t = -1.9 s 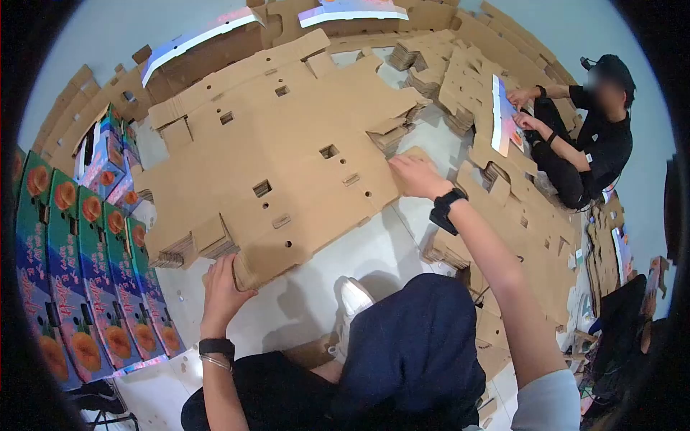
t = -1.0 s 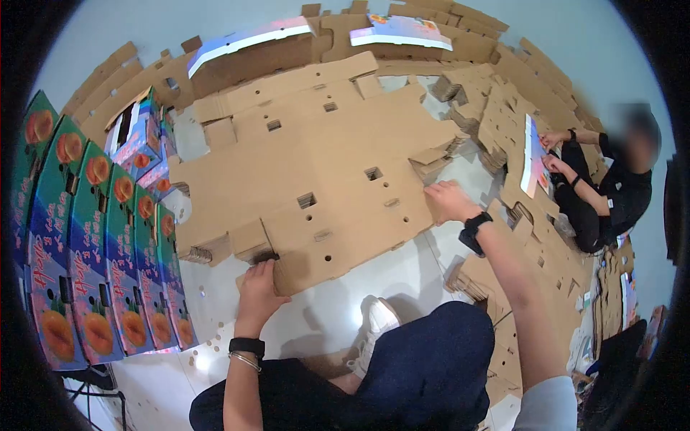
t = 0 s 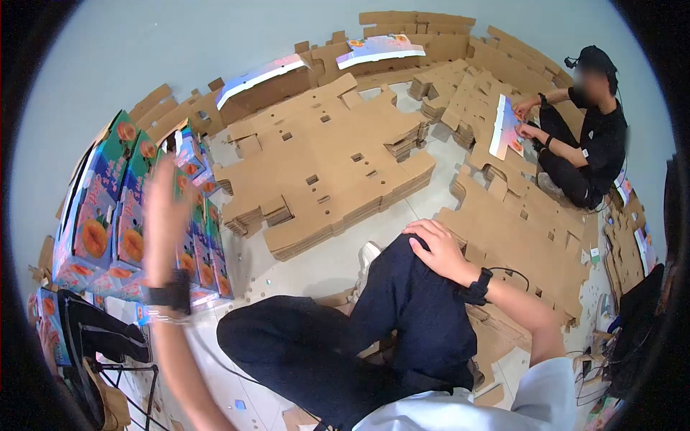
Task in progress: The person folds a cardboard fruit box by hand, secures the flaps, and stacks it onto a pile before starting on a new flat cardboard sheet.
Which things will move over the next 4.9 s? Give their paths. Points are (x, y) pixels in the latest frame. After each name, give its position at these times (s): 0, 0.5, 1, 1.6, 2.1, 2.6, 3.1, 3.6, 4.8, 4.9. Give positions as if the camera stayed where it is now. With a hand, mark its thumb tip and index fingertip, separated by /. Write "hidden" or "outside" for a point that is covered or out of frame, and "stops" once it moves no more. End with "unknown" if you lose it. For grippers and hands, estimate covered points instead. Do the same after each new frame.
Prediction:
colorful peach-print cardboard box: (95, 205) (103, 189) (114, 185) (276, 180) (319, 222) (300, 220) (303, 227) (322, 205) (320, 218) (320, 218)
left hand: (187, 187)/(175, 157) (96, 212)/(80, 205) (97, 234)/(75, 208) (296, 251)/(272, 214) (349, 277)/(342, 257) (327, 259)/(321, 245) (337, 265)/(330, 246) (292, 243)/(283, 234) (288, 239)/(284, 224) (290, 238)/(286, 223)
right hand: (411, 243)/(409, 234) (412, 243)/(409, 235) (411, 239)/(409, 234) (412, 244)/(409, 237) (396, 241)/(396, 235) (329, 257)/(333, 243) (335, 260)/(338, 258) (352, 197)/(363, 202) (332, 193)/(327, 175) (328, 187)/(328, 168)

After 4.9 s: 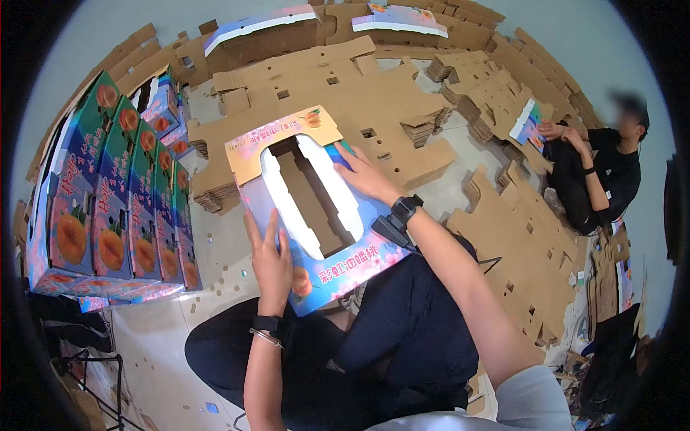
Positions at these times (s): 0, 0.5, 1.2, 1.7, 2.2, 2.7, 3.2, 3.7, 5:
right hand: (336, 167)/(337, 142) (334, 163)/(342, 139) (343, 147)/(341, 138) (338, 137)/(346, 144) (338, 134)/(347, 141) (346, 142)/(344, 132) (306, 161)/(296, 122) (237, 184)/(236, 176) (244, 181)/(248, 179)

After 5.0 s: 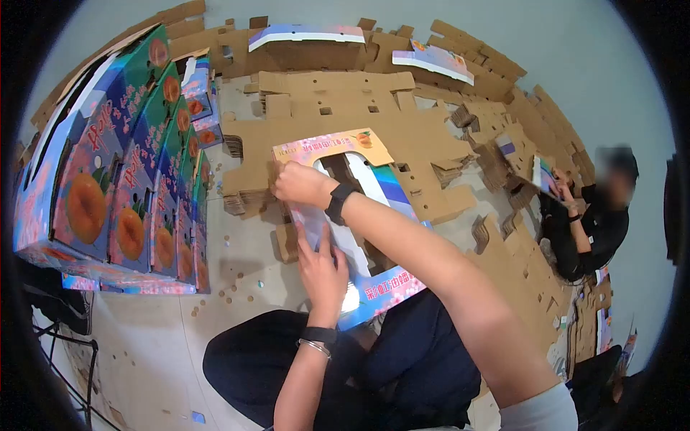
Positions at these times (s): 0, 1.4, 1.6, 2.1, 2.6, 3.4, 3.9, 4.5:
colorful peach-print cardboard box: (350, 221) (374, 234) (379, 232) (382, 197) (387, 196) (377, 133) (365, 148) (362, 149)
left hand: (333, 249)/(325, 226) (360, 252)/(294, 226) (355, 239)/(293, 214) (322, 266)/(319, 258) (314, 233)/(311, 229) (359, 207)/(361, 204) (296, 232)/(291, 229) (304, 231)/(294, 226)
right hand: (291, 190)/(295, 190) (421, 327)/(416, 318) (424, 327)/(421, 320) (513, 229)/(516, 210) (504, 244)/(476, 245) (489, 160)/(481, 166) (452, 202)/(449, 183) (459, 202)/(450, 185)

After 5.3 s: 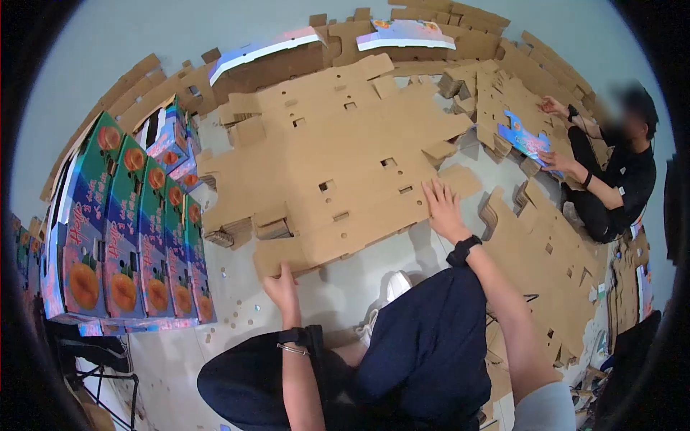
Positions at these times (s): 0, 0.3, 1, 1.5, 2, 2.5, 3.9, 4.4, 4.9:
colorful peach-print cardboard box: (334, 156) (328, 160) (330, 160) (328, 157) (324, 130) stops
colorful peach-print cardboard box: (80, 221) (80, 221) (80, 221) (80, 221) (80, 221) (81, 219) (314, 233) (320, 241) (324, 243)
left hand: (286, 259)/(282, 260) (265, 261)/(259, 268) (275, 262)/(249, 243) (289, 244)/(275, 222) (286, 246)/(273, 222) (32, 239)/(23, 212) (364, 293)/(345, 287) (360, 303)/(347, 296) (361, 308)/(349, 307)
right hand: (433, 214)/(427, 184) (417, 208)/(404, 180) (417, 207)/(401, 180) (408, 205)/(394, 194) (402, 202)/(396, 196) (395, 246)/(396, 243) (370, 252)/(380, 218) (378, 280)/(381, 278) (375, 293)/(400, 288)

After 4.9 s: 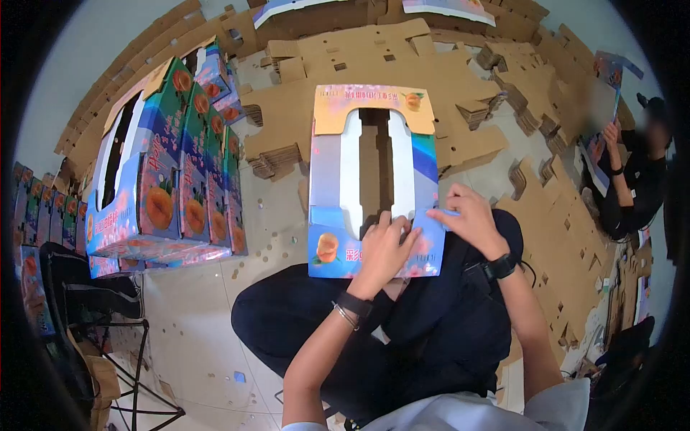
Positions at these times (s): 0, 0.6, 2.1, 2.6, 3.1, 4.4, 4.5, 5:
colorful peach-print cardboard box: (374, 176) (371, 177) (368, 185) (379, 181) (369, 176) (398, 176) (398, 170) (453, 167)
left hand: (417, 232)/(404, 231) (415, 234)/(405, 230) (413, 232)/(406, 228) (416, 226)/(407, 223) (418, 227)/(405, 229) (399, 307)/(427, 275) (390, 306)/(412, 286) (308, 274)/(308, 271)
right hand: (432, 218)/(453, 217) (317, 220)/(320, 214) (313, 145)/(307, 133) (290, 121)/(282, 119) (420, 168)/(391, 162) (498, 163)/(491, 157) (508, 148)/(493, 136) (570, 210)/(565, 192)

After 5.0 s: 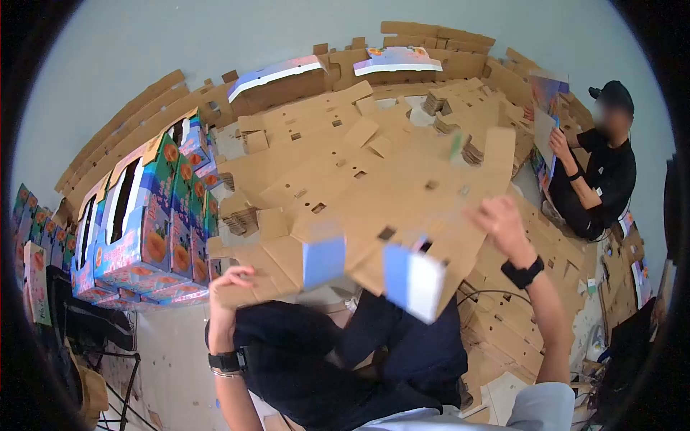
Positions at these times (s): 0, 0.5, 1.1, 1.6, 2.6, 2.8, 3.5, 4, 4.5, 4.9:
colorful peach-print cardboard box: (377, 210) (319, 187) (317, 102) (324, 165) stops
left hand: (250, 290)/(249, 286) (205, 202)/(205, 192) (236, 247)/(250, 244) (270, 252)/(260, 237) (287, 257)/(276, 231) stops
right hand: (481, 223)/(468, 209) (427, 150)/(401, 139) (381, 111)/(349, 98) (365, 219)/(341, 199) (369, 229)/(347, 191) (360, 216)/(351, 187) (399, 173)/(411, 159) (359, 225)/(333, 195) (352, 227)/(330, 202) (343, 230)/(326, 218)

